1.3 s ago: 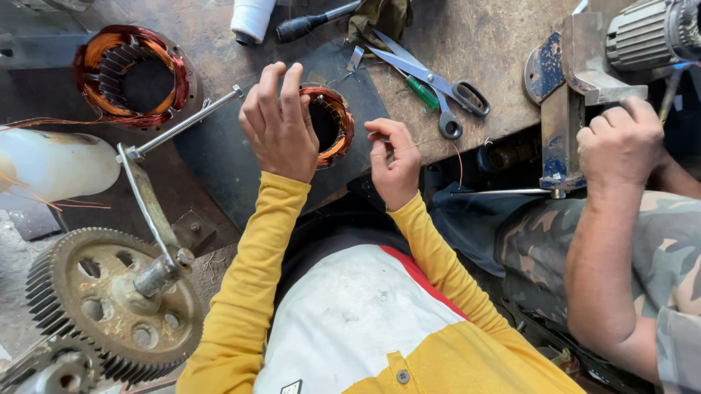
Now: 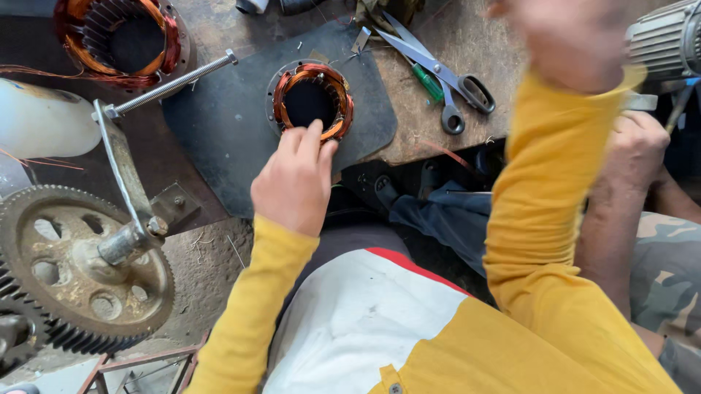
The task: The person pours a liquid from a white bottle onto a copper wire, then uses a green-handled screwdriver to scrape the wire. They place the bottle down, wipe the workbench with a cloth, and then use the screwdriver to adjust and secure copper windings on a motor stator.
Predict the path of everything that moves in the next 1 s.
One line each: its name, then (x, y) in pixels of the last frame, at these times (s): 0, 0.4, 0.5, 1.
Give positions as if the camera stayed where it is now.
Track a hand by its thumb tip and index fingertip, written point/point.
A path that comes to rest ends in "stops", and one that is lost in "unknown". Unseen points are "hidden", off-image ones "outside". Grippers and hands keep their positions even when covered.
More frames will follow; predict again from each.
thin lacing thread with wire needle: hidden (478, 75) (364, 88) hidden
left hand: (332, 152)/(322, 137) (353, 108)/(347, 108) (346, 153)/(340, 146) (279, 177)/(258, 160)
right hand: (449, 39)/(448, 31) (493, 32)/(482, 27) (372, 88)/(367, 59) (575, 56)/outside

